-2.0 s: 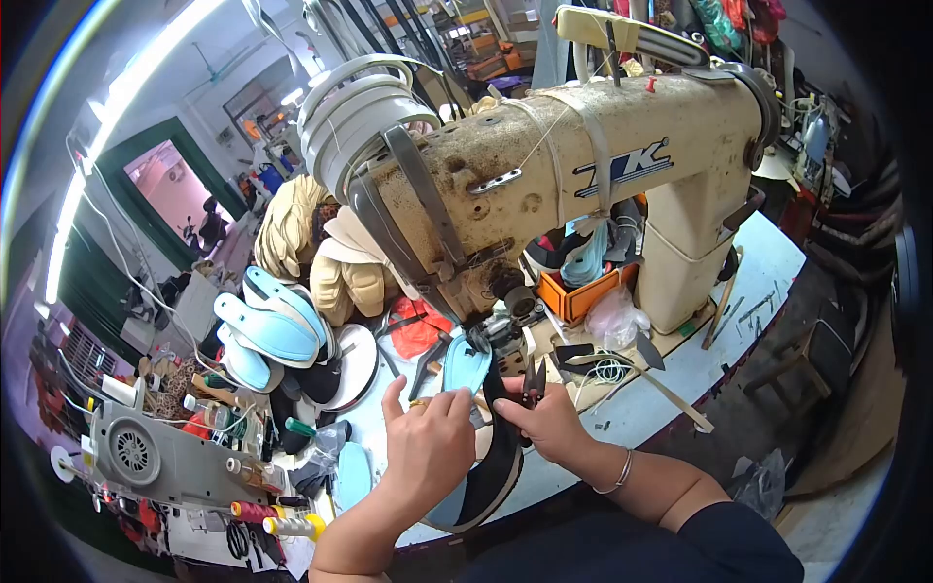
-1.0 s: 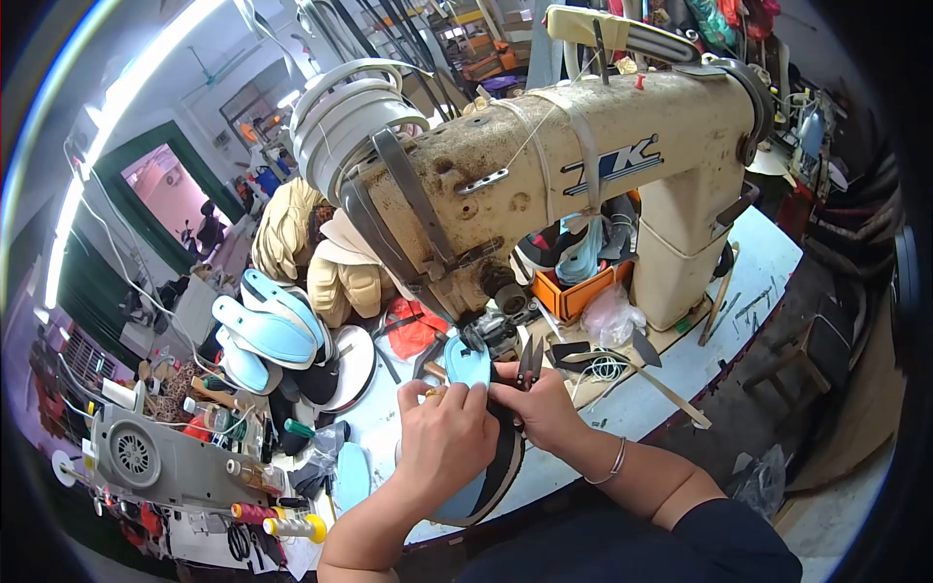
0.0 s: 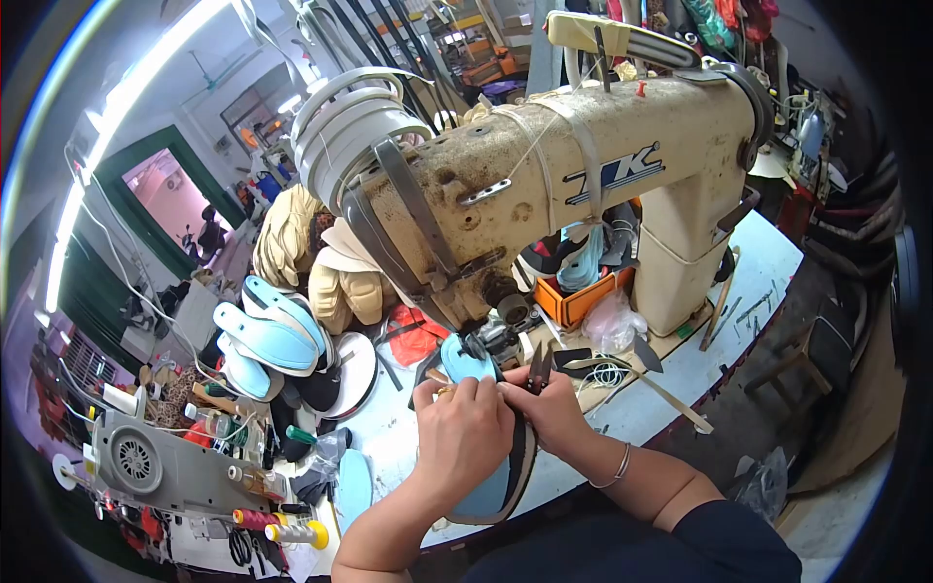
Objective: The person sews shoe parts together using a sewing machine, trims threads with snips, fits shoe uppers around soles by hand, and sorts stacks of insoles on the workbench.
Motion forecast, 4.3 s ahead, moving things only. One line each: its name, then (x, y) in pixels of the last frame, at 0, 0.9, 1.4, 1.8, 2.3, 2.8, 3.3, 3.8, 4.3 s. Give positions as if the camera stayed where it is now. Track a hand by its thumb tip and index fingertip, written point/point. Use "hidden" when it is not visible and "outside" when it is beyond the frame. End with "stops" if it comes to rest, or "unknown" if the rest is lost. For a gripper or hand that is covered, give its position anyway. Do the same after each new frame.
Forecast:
light blue insole joined to shoe upper: (481, 430) (484, 412) (484, 406) (484, 414) (478, 427) (483, 418) (482, 404) stops
black thread snips: (538, 375) (542, 380) (552, 406) (547, 392) (520, 412) (528, 405) (547, 395) (541, 384) (535, 399)
left hand: (494, 398)/(490, 391) (476, 413)/(481, 398) (496, 443)/(496, 424) (497, 449)/(493, 428) (476, 433)/(480, 416) (480, 434)/(490, 413) (484, 456)/(512, 442) (478, 446)/(502, 429) (474, 449)/(500, 422)
right hand: (501, 385)/(496, 381) (511, 392)/(511, 395) (521, 417)/(526, 422) (515, 411)/(524, 395) (486, 432)/(476, 423) (499, 419)/(489, 415) (518, 410)/(513, 413) (511, 402)/(498, 399) (503, 408)/(494, 407)

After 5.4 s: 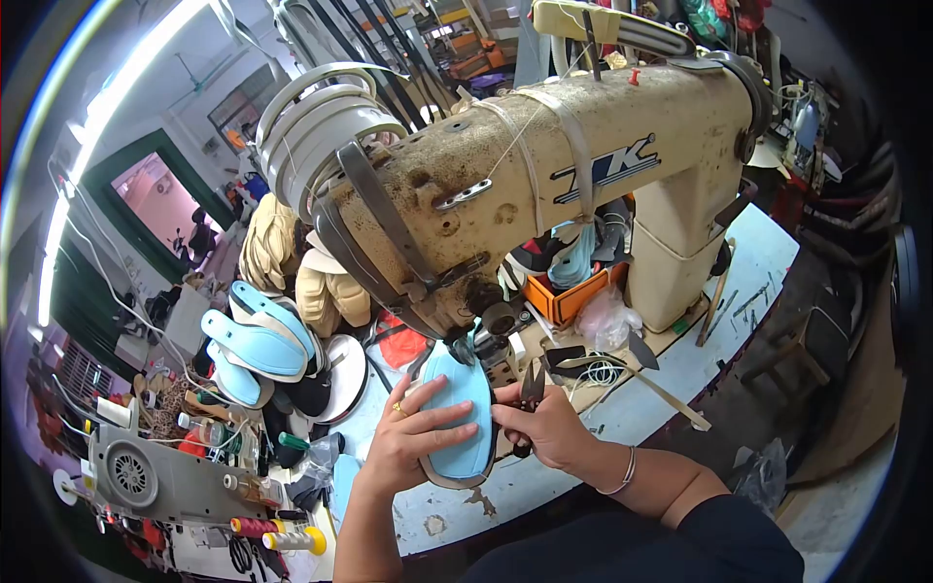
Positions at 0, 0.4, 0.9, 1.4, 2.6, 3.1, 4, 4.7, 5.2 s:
light blue insole joined to shoe upper: (456, 405) (448, 396) (441, 394) (448, 389) (439, 374) (436, 360) (420, 362) (417, 348) (439, 362)
black thread snips: (529, 396) (521, 380) (518, 379) (520, 395) (526, 394) (524, 391) (738, 237) (718, 267) (716, 277)
left hand: (458, 453)/(478, 429) (451, 431)/(465, 407) (458, 398)/(482, 393) (405, 400)/(401, 384) (458, 433)/(472, 405) (463, 418)/(475, 403) (460, 389)/(462, 372) (456, 383)/(457, 375) (453, 377)/(450, 374)
right hand: (492, 410)/(485, 406) (485, 385)/(480, 383) (487, 401)/(488, 404) (487, 401)/(487, 398) (490, 405)/(485, 405) (489, 397)/(486, 403) (722, 217)/(729, 199) (704, 252)/(713, 230) (706, 263)/(707, 244)

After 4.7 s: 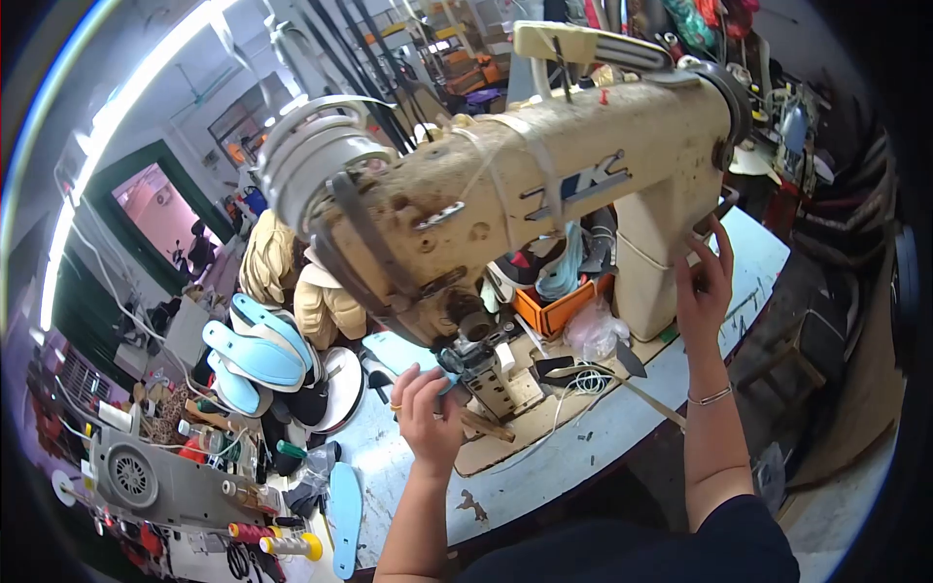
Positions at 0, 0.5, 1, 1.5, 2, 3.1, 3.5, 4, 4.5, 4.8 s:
light blue insole joined to shoe upper: (408, 359) (430, 372) (432, 362) (432, 383) (417, 369) stops
black thread snips: (697, 274) (695, 284) (570, 451) (568, 366) (614, 341) hidden hidden hidden hidden (457, 450)
black and beige shoe upper: hidden hidden hidden hidden (556, 306) (387, 499) (438, 495) (445, 492) (444, 492) (417, 487)
left hand: (445, 391)/(444, 383) (442, 385)/(439, 382) (446, 389)/(440, 382) (460, 406)/(446, 390) (539, 485)/(525, 461) (423, 490)/(434, 486) (460, 481)/(460, 480) (472, 458)/(466, 459) (466, 470)/(468, 457) (371, 466)/(396, 447)
right hand: (683, 261)/(692, 238) (686, 271)/(686, 253) (571, 447)/(566, 436) (571, 371)/(568, 357) (602, 345)/(598, 328) (432, 493)/(413, 466) (471, 454)/(460, 447) (480, 441)/(469, 429) (473, 440)/(471, 433) (431, 468)/(431, 469)

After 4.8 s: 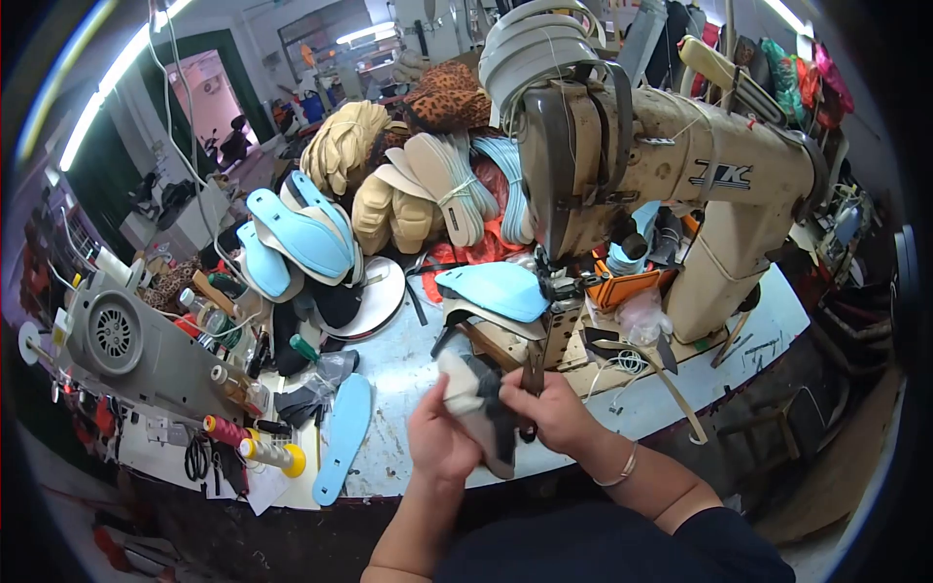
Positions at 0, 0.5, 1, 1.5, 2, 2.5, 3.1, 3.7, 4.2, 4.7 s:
black thread snips: (532, 379) (538, 396) (543, 412) (520, 404) hidden hidden hidden hidden hidden hidden
black and beige shoe upper: (480, 410) (480, 399) (495, 408) (495, 422) (456, 385) (459, 376) (499, 413) (499, 408) (506, 413) (491, 421)
left hand: (435, 375)/(475, 359) (467, 403)/(478, 422) (473, 407)/(506, 406) (469, 412)/(496, 413) (503, 434)/(492, 423) (466, 418)/(473, 423) (484, 420)/(472, 426) (474, 423)/(473, 416) (483, 416)/(475, 412) (451, 399)/(452, 400)
right hand: (501, 392)/(496, 395) (499, 439)/(519, 427) (516, 433)/(506, 428) (488, 429)/(501, 436) (488, 423)/(501, 406) (472, 445)/(490, 428) (477, 440)/(499, 416) (491, 424)/(506, 428) (480, 405)/(488, 421) (461, 437)/(482, 440)

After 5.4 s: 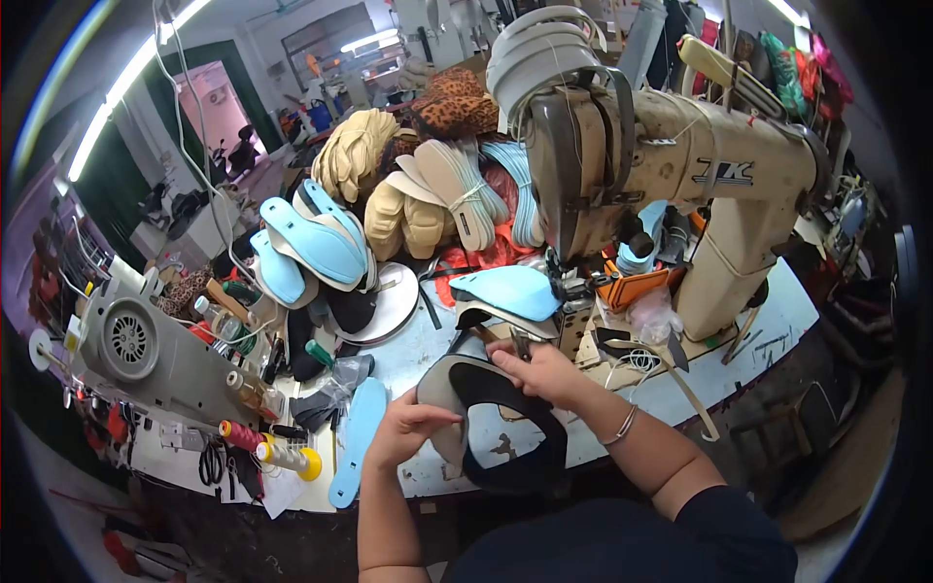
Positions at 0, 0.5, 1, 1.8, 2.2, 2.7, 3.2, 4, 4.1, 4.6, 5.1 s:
black thread snips: (520, 347) hidden hidden hidden hidden (508, 381) (518, 384) (536, 389) (541, 386) (546, 386) (550, 386)
black and beige shoe upper: (493, 420) (484, 424) (480, 435) (492, 432) (483, 433) (472, 427) (449, 397) (488, 410) (481, 406) (477, 405) (513, 418)
left hand: (447, 423)/(456, 416) (466, 373)/(450, 356) (469, 396)/(470, 387) (482, 424)/(488, 416) (467, 403)/(470, 386) (443, 395)/(449, 393) (505, 419)/(486, 430) (495, 407)/(503, 421) (493, 408)/(500, 421) (504, 416)/(492, 432) (503, 411)/(492, 427)
right hand: (495, 359)/(495, 363) (478, 368)/(474, 378) (469, 363)/(466, 377) (484, 382)/(496, 389) (482, 391)/(479, 405) (490, 383)/(486, 406) (482, 391)/(487, 402) (509, 396)/(509, 406) (515, 395)/(513, 404) (502, 393)/(494, 407) (507, 429)/(526, 425)

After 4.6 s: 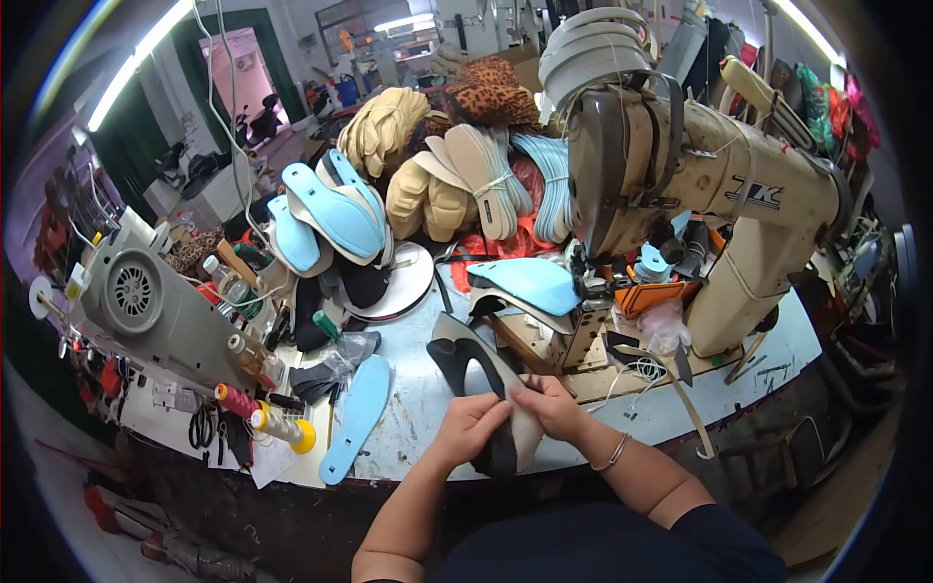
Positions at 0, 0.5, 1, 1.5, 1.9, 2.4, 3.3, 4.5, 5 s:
black thread snips: (557, 381) (561, 382) (566, 383) (568, 384) (570, 385) (565, 383) (555, 380) hidden (620, 337)
black and beige shoe upper: (485, 394) (520, 410) (533, 424) (519, 406) (501, 417) (542, 428) (517, 414) (613, 415) (529, 409)
light blue insole: (357, 418) (357, 418) (357, 418) (357, 418) (357, 418) (356, 416) (486, 454) (598, 422) (507, 357)
left hand: (511, 408)/(496, 423) (511, 402)/(498, 418) (502, 403)/(508, 416) (512, 400)/(517, 412) (526, 418)/(512, 421) (382, 383)/(354, 363) (496, 397)/(488, 384) (610, 363)/(609, 352) (566, 305)/(558, 300)
right hand: (511, 384)/(502, 397) (514, 421)/(532, 419) (538, 388)/(544, 402) (519, 397)/(524, 402) (534, 402)/(551, 364) (563, 401)/(563, 390) (529, 391)/(518, 384) (642, 357)/(644, 361) (596, 324)/(596, 332)

